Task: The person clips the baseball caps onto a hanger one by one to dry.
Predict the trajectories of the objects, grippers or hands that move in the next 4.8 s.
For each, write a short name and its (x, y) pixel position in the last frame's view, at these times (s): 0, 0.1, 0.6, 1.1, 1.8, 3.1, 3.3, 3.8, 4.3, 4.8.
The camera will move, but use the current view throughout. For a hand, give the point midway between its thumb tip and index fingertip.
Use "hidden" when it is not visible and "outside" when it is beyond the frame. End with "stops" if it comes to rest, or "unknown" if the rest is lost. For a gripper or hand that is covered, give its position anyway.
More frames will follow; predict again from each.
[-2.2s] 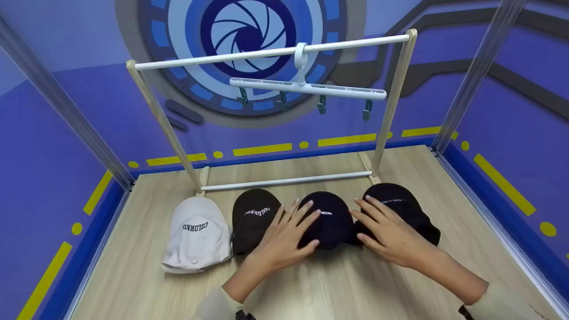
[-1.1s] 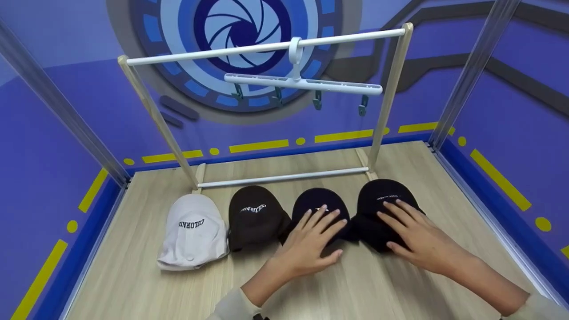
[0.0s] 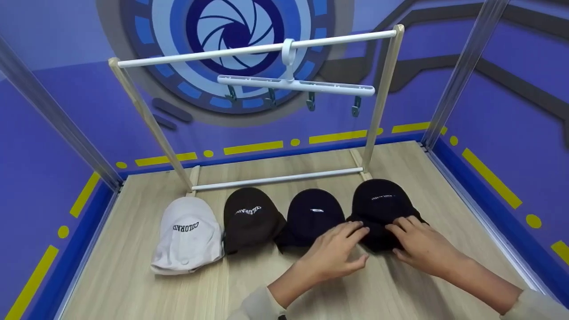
left hand: (370, 244) (372, 245) (378, 247) (382, 246) (388, 235) (393, 231) (392, 229) (388, 229) (385, 225) (383, 225)
right hand: (392, 241) (394, 243) (415, 255) (433, 253) (423, 230) (404, 224) (404, 225) (407, 222) (412, 217) (412, 218)

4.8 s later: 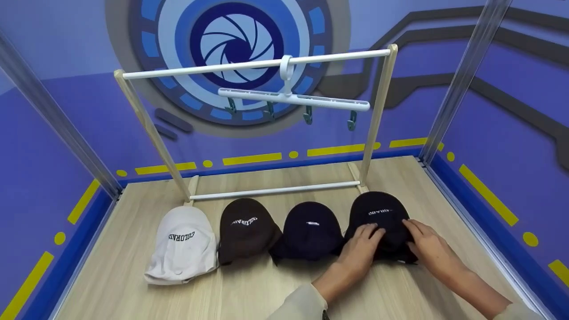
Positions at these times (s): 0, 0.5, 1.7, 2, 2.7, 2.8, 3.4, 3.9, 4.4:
black baseball cap: (380, 226) (380, 226) (384, 226) (386, 226) (390, 225) (390, 226) (389, 224) (386, 214) (383, 205)
left hand: (379, 239) (379, 239) (379, 230) (378, 225) (374, 215) (373, 214) (371, 213) (367, 208) (363, 199)
right hand: (408, 233) (405, 232) (408, 224) (408, 222) (404, 212) (404, 211) (403, 206) (397, 196) (392, 188)

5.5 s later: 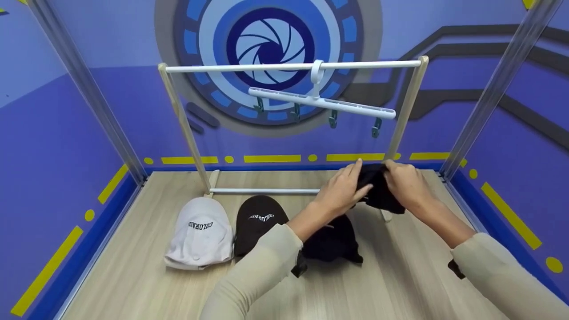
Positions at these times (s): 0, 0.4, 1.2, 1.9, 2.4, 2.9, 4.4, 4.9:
black baseball cap: (377, 187) (371, 180) (362, 170) (359, 170) (363, 169) (365, 170) (370, 172) (371, 178)
left hand: (369, 175) (368, 162) (358, 150) (354, 151) (356, 150) (357, 151) (365, 152) (367, 152)
right hand: (386, 173) (377, 162) (367, 155) (385, 138) (379, 124) (377, 127) stops

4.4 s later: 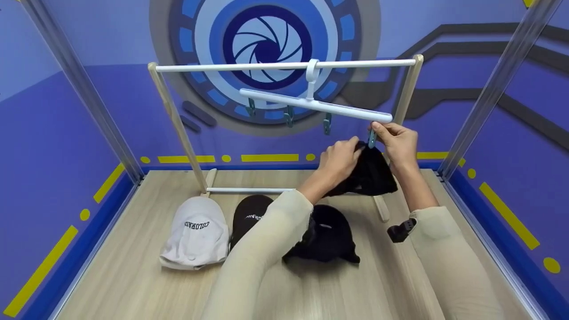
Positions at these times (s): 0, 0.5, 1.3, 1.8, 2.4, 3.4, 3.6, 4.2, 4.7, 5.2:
black baseball cap: (366, 172) (366, 179) (366, 180) (363, 176) (364, 176) (355, 173) (334, 172) stops
white clip hanger: (313, 104) (314, 104) (313, 103) (310, 102) (309, 103) (305, 89) stops
left hand: (363, 152) (364, 152) (360, 150) (358, 149) (358, 151) (346, 157) (341, 169) (336, 196) (326, 216) (317, 238)
right hand: (375, 128) (375, 129) (372, 130) (369, 129) (369, 133) (378, 146) (374, 157) (354, 200) (340, 226) (334, 248)

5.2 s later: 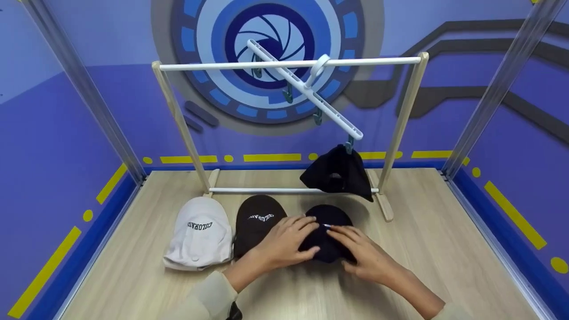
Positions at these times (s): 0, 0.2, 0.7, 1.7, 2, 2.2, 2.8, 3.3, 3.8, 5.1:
left hand: (321, 239) (323, 247) (324, 251) (319, 249) (318, 249) (318, 250) (318, 250) (318, 247) (317, 243) (317, 236)
right hand: (338, 249) (337, 250) (338, 249) (337, 246) (336, 246) (336, 246) (337, 246) (337, 243) (337, 239) (338, 235)

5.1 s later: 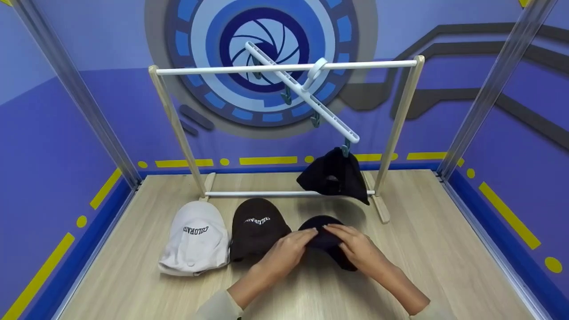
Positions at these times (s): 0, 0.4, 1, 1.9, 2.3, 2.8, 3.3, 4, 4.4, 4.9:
navy baseball cap: (325, 239) (328, 240) (329, 238) (329, 229) (328, 227) (328, 223) stops
left hand: (313, 240) (315, 235) (319, 228) (322, 217) (321, 213) (322, 208) (321, 207) stops
right hand: (335, 238) (335, 234) (335, 226) (333, 213) (333, 210) (333, 205) (333, 204) (328, 199) stops

